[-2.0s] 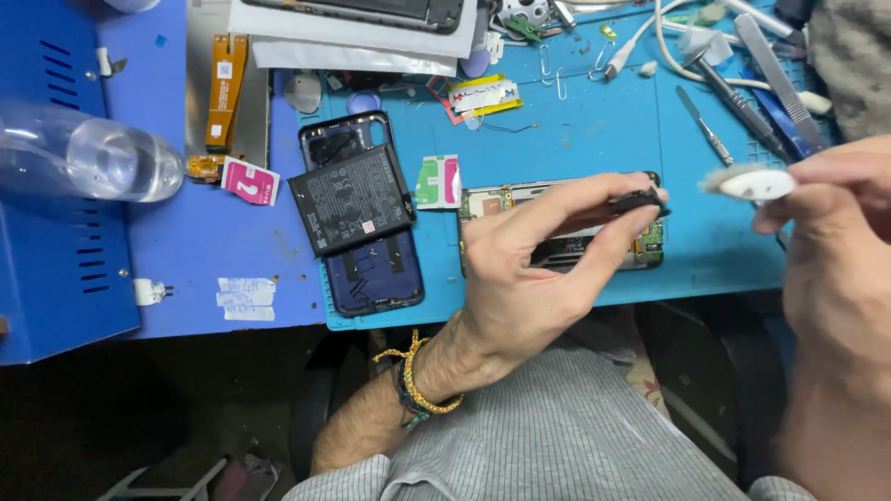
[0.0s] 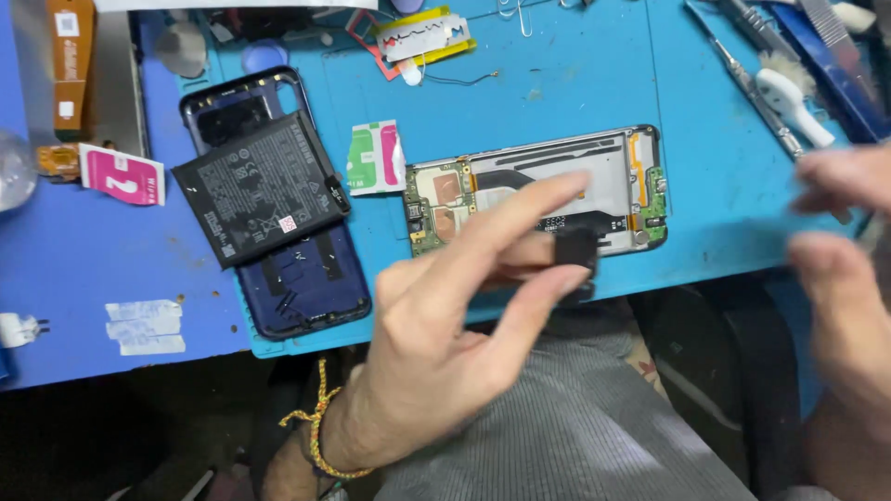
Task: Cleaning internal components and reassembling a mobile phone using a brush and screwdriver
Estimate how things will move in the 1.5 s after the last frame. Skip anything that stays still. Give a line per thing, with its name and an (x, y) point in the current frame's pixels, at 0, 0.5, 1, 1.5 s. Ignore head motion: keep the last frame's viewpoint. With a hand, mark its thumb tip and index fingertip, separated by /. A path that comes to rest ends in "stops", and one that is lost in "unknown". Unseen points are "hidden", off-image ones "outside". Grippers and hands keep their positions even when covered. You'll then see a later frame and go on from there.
small black plastic speaker cover: (576, 259) (728, 174) (658, 194) (657, 216)
left hand: (583, 272)/(567, 191) (574, 207)/(598, 170) (570, 204)/(597, 144) (664, 271)/(669, 108)
right hand: (776, 289)/(793, 202) (759, 156)/(753, 79) (669, 171)/(664, 123) (652, 192)/(655, 133)

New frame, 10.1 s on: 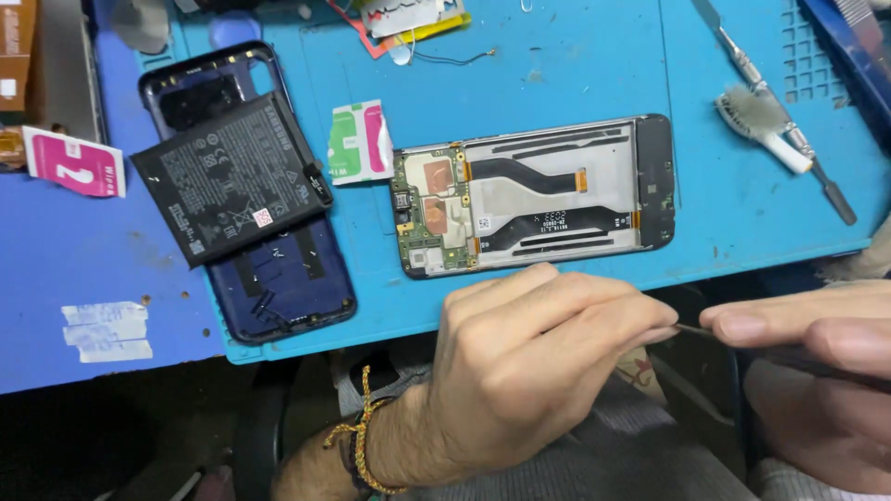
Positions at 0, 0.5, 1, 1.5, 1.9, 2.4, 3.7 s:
black precision screwdriver: (794, 358) (804, 175) (781, 139) (771, 139) (773, 145) (772, 129) (754, 152)
left hand: (647, 313)/(668, 320) (647, 147)/(664, 176) (700, 213)/(638, 186) (689, 228)/(645, 130) (682, 236)/(634, 126) (684, 217)/(626, 127) (643, 150)/(623, 136)
right hand: (840, 343)/(754, 338) (871, 188)/(802, 156) (847, 137)/(778, 133) (849, 148)/(776, 95) (830, 137)/(774, 140) (782, 114)/(735, 100) (781, 153)/(741, 149)

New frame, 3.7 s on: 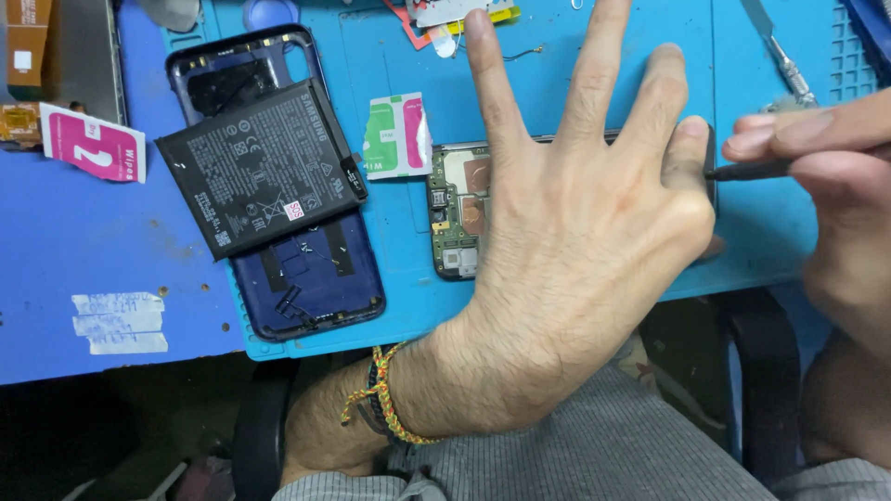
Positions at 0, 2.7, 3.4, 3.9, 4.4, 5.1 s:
black precision screwdriver: (787, 167) hidden hidden hidden hidden outside
left hand: (681, 161)/(661, 146) (48, 356)/(108, 311) (159, 280)/(165, 245) (166, 256)/(166, 238) (53, 285)/(78, 263) unknown

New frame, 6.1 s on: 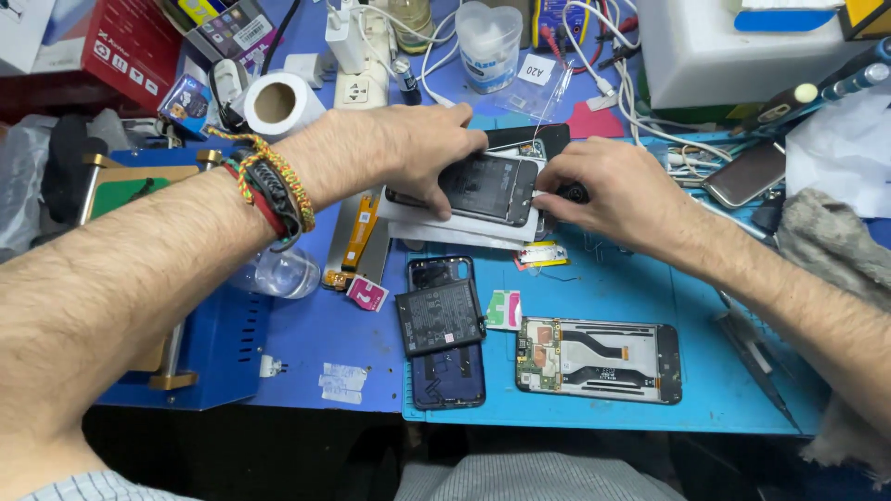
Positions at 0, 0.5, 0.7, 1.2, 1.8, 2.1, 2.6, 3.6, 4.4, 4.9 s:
opened phone with black battery installed: (469, 184) (467, 183) (466, 189) (476, 194) (480, 195) (482, 193) (482, 187) (496, 159) (504, 160) (506, 161)
stack of white sleeves: (462, 227) (462, 234) (466, 244) (482, 244) (486, 244) (486, 243) (485, 234) (495, 203) (507, 205) (506, 198)
white charging cable: (543, 196) (537, 190) (535, 195) (536, 196) (535, 193) (535, 192) (536, 185) (551, 161) (564, 166) (564, 166)
black Samsung battery: (440, 317) (440, 317) (440, 317) (440, 317) (438, 304) (437, 303) (435, 292) stops
dark blue phone back cover: (445, 333) (445, 333) (445, 333) (445, 333) (446, 324) (445, 323) (442, 312) stops
left hand: (444, 224)/(469, 154) (441, 213)/(483, 139) (463, 269)/(488, 127) (451, 282)/(491, 144) (447, 269)/(499, 146) (447, 269)/(499, 143) (439, 254)/(504, 139) (470, 214)/(498, 132) (504, 234)/(511, 102) (501, 237)/(497, 109)
right hand: (538, 202)/(549, 190) (536, 195)/(542, 183) (534, 199)/(543, 189) (531, 202)/(542, 192) (534, 196)/(542, 187) (537, 197)/(542, 186) (535, 188)/(543, 177) (550, 168)/(562, 154) (549, 222)/(539, 109) (574, 200)/(564, 128)

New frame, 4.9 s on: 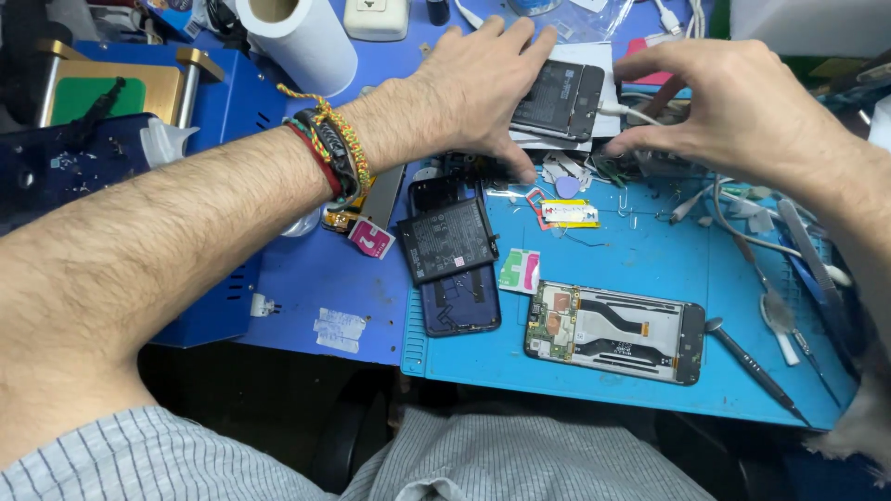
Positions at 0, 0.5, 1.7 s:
stack of white sleeves: (554, 139) (512, 139) (512, 139)
white charging cable: (621, 111) (618, 112) (613, 137)
left hand: (528, 188)/(546, 31) (538, 162)/(567, 53) (541, 158)/(552, 64)
right hand: (622, 152)/(625, 62) (614, 129)/(625, 101) (625, 143)/(635, 114)

